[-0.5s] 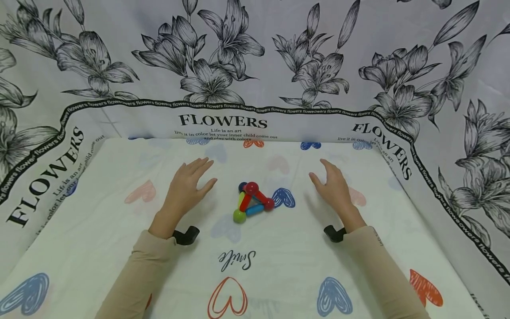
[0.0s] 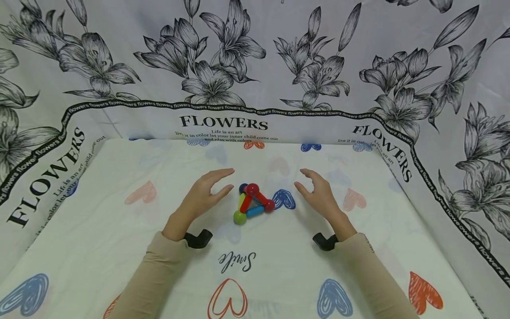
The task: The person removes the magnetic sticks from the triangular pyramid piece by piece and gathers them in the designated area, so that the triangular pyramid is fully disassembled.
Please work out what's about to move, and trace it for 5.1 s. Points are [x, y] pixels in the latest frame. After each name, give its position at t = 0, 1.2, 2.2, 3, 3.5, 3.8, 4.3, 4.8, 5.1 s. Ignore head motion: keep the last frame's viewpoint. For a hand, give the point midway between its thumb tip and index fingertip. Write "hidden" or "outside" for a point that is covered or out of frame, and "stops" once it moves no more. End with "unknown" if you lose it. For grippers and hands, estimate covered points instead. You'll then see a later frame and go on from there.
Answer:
red magnetic ball: [253, 191] [253, 191] [252, 191] [247, 189] [242, 188] [237, 188] [228, 188] [222, 189] [222, 193]
red magnetic stick: [245, 204] [245, 204] [245, 204] [244, 205] [241, 204] [238, 204] [233, 204] stops
red magnetic stick: [261, 198] [261, 198] [262, 197] [266, 194] [271, 194] [273, 195] [276, 197] [280, 200] [284, 201]
left hand: [227, 181] [248, 191] [249, 193] [244, 191] [238, 190] [233, 190] [224, 190] [218, 192] [217, 194]
right hand: [293, 177] [254, 196] [251, 197] [256, 195] [263, 195] [266, 196] [269, 197] [273, 201] [278, 202]

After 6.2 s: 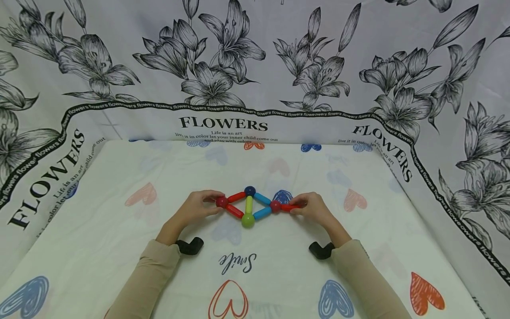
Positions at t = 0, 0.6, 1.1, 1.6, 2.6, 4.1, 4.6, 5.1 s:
right hand: [285, 209] [285, 209] [271, 198] [249, 194] [225, 198] [226, 197] [226, 196] [226, 201]

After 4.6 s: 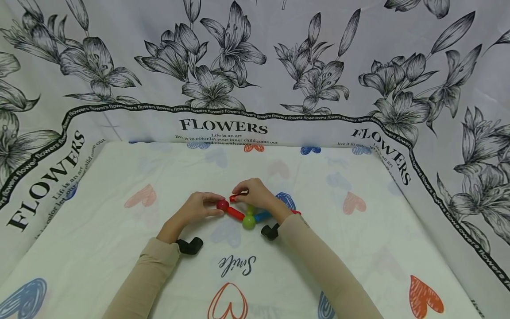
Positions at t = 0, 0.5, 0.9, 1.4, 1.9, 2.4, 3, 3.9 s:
red magnetic ball: [222, 206] [222, 205] [223, 206] [223, 205] [223, 205] [221, 198] [222, 182] [226, 172]
left hand: [217, 208] [218, 207] [218, 207] [218, 207] [217, 207] [215, 200] [216, 183] [220, 171]
right hand: [226, 198] [226, 203] [223, 205] [222, 209] [223, 210] [221, 215] stops

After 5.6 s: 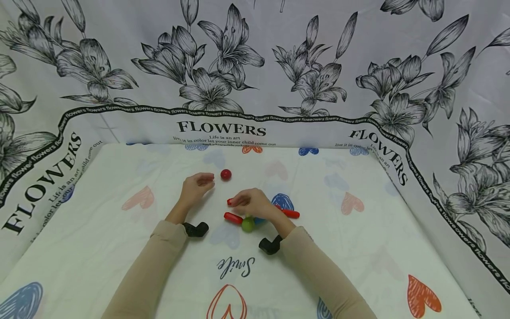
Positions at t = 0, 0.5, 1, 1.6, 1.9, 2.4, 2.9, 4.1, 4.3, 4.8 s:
red magnetic stick: [232, 201] [232, 201] [232, 201] [237, 200] [237, 200] [237, 200] [237, 200] [215, 197] [210, 195] [200, 193]
left hand: [206, 180] [213, 186] [223, 195] [232, 200] [233, 201] [233, 200] [233, 200] [210, 198] [205, 197] [195, 195]
right hand: [226, 209] [238, 199] [249, 193] [245, 195] stops

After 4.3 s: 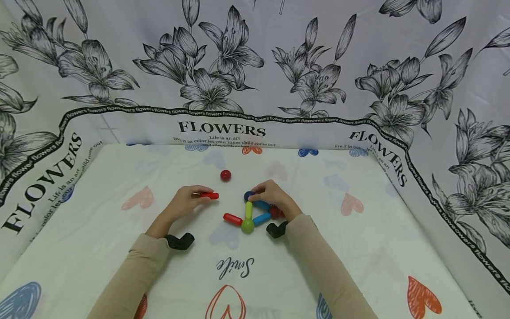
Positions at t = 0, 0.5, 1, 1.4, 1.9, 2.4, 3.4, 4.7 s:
red magnetic stick: [210, 195] [200, 193] [188, 191] [182, 189] [177, 191] stops
left hand: [205, 197] [195, 194] [184, 193] [177, 191] [171, 192] [171, 193] [176, 189] [210, 206]
right hand: [244, 197] [244, 197] [243, 197] [244, 197] [244, 196] [243, 197] [251, 193] [244, 213]

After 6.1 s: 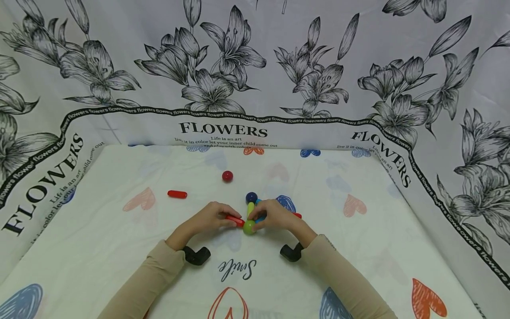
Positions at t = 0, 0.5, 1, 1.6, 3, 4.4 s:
red magnetic stick: [235, 221] [235, 220] [235, 221] [220, 218] [193, 209] [178, 203]
left hand: [233, 224] [233, 224] [232, 225] [217, 222] [189, 213] [174, 206]

